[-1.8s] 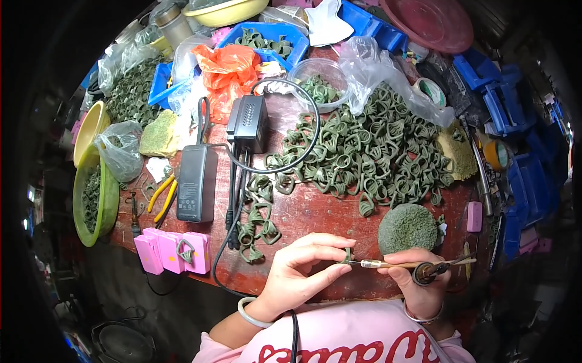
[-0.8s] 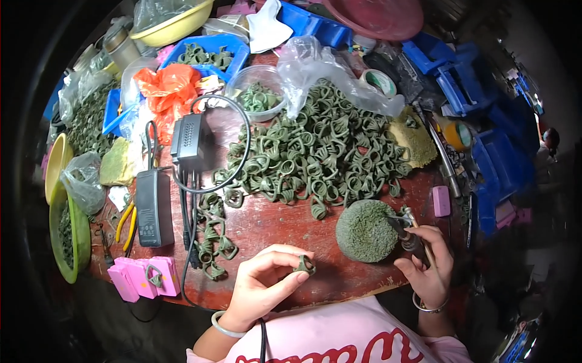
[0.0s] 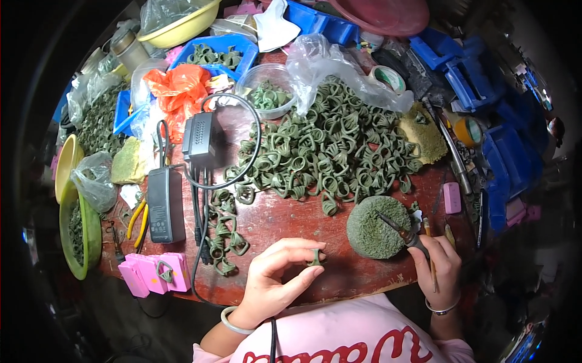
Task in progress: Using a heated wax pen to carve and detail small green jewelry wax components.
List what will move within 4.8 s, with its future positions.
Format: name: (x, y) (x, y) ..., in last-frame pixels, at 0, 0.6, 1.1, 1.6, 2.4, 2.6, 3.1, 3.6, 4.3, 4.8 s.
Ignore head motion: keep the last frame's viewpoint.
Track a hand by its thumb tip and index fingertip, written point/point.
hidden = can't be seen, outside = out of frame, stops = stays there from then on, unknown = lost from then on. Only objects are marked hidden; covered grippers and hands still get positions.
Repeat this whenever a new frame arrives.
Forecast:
black heated wax pen: (407, 237) (367, 265) (363, 268) (364, 268) (366, 266) (364, 267) (363, 268) (363, 267) (402, 241) (400, 240)
wooden-handled needle tool: (431, 254) (396, 272) (394, 276) (393, 275) (395, 274) (394, 274) (394, 275) (393, 273) (426, 258) (423, 256)
left hand: (317, 271)/(319, 258) (317, 271)/(304, 245) (321, 272)/(307, 248) (321, 274)/(308, 249) (320, 271)/(305, 247) (321, 271)/(306, 247) (322, 271)/(306, 247) (322, 273)/(307, 249) (321, 273)/(304, 249) (319, 273)/(308, 245)
right hand: (414, 250)/(422, 238) (369, 280)/(377, 259) (365, 282)/(373, 262) (364, 282)/(372, 261) (367, 281)/(375, 260) (367, 281)/(375, 260) (365, 282)/(374, 261) (365, 281)/(373, 260) (408, 256)/(416, 242) (406, 254)/(415, 243)

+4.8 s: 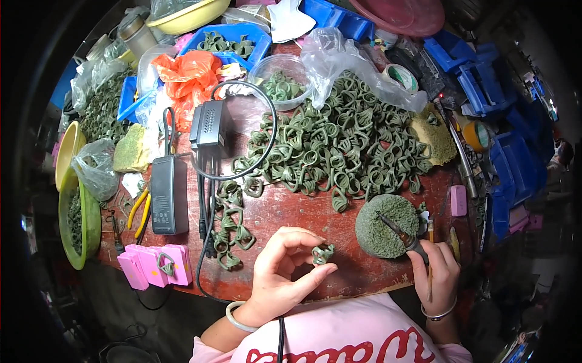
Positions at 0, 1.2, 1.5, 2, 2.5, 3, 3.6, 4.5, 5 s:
black heated wax pen: (407, 240) (375, 267) stops
wooden-handled needle tool: (430, 258) (406, 274) stops
right hand: (413, 255)/(423, 244) (378, 281)/(388, 261) (379, 281)/(389, 262) unknown

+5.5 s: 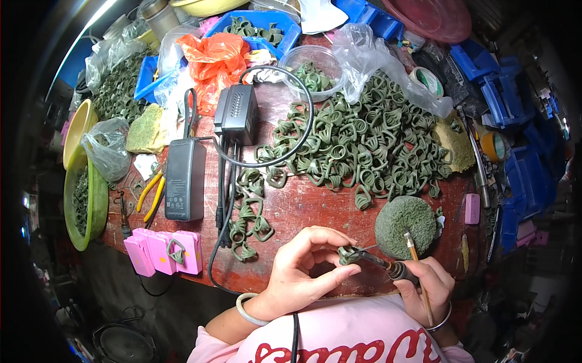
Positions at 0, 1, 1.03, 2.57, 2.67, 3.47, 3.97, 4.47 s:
green wax ring: (350, 255) (349, 254) (349, 254) hidden (349, 254) (349, 254) (349, 253) (338, 245)

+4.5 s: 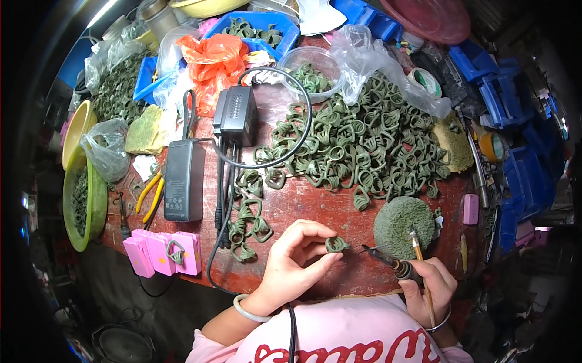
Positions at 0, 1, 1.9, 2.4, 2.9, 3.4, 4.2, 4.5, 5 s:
green wax ring: (336, 245) (331, 248) (380, 258) (380, 258) (380, 258) (380, 258) hidden hidden hidden
green wax ring: hidden hidden hidden hidden hidden hidden (326, 217) (352, 230) (361, 246)
black heated wax pen: (397, 266) (394, 265) (379, 261) (382, 257) (384, 253) (387, 249) (426, 266) (432, 244) (395, 237)
wooden-handled needle tool: (424, 276) (424, 275) (407, 252) (410, 250) (413, 248) (416, 246) (441, 260) (440, 247) (423, 246)
left hand: (333, 257)/(331, 234) (318, 254)/(321, 234) (284, 193)/(293, 177) (317, 179)/(315, 161) (289, 177)/(284, 157) (293, 231)/(288, 214) (322, 245)/(325, 232) (348, 257)/(357, 246) (355, 265)/(366, 253)
right hand: (395, 280)/(408, 262) (396, 278)/(409, 261) (384, 279)/(396, 262) (399, 280)/(395, 275) (375, 266)/(382, 271) (372, 262)/(376, 246) (405, 263)/(397, 257) (402, 240)/(404, 228) (376, 245)/(382, 223)

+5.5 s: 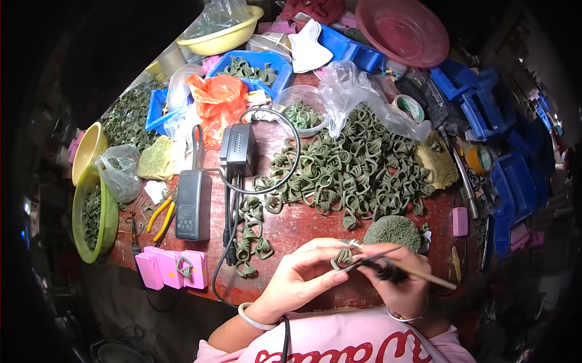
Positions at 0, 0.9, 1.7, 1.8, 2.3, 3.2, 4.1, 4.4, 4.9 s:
green wax ring: (343, 260) (336, 259) (334, 262) (334, 261) (331, 263) (327, 267) stops
black heated wax pen: (382, 269) (420, 259) (419, 262) (418, 265) (413, 269) (375, 273) stops
wooden-handled needle tool: (404, 268) (420, 258) (417, 260) (417, 261) (414, 264) (408, 285) stops
left hand: (346, 281)/(353, 263) (337, 278)/(342, 251) (328, 275)/(318, 253) (328, 274)/(319, 249) (325, 269)/(326, 245) (324, 273)/(316, 256) unknown
right hand: (364, 268)/(365, 252) (391, 258)/(390, 249) (380, 269)/(381, 261) (380, 268)/(382, 259) (382, 268)/(382, 259) (376, 285)/(389, 263) stops

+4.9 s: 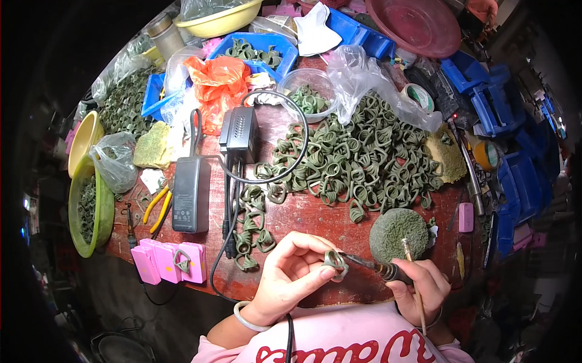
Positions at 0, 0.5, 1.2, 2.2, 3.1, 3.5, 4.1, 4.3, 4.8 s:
green wax ring: (336, 265) (333, 264) (341, 266) (344, 265) (346, 272) (345, 271) (334, 262) (332, 254) (330, 253)
black heated wax pen: (383, 270) (383, 271) (419, 247) (426, 250) (390, 275) (392, 276) (398, 273) (400, 273) (395, 273)
wooden-handled needle tool: (416, 283) (416, 284) (441, 270) (449, 275) (422, 289) stops
left hand: (329, 269)/(323, 249) (327, 270)/(322, 248) (335, 272)/(330, 252) (336, 274)/(333, 252) (337, 282)/(335, 257) (337, 280)/(333, 257) (331, 279)/(323, 251) (335, 275)/(321, 244) (330, 269)/(320, 247)
right hand: (384, 283)/(399, 260) (383, 285)/(399, 262) (423, 260)/(434, 249) (425, 264)/(437, 252) (391, 287)/(406, 267) stops

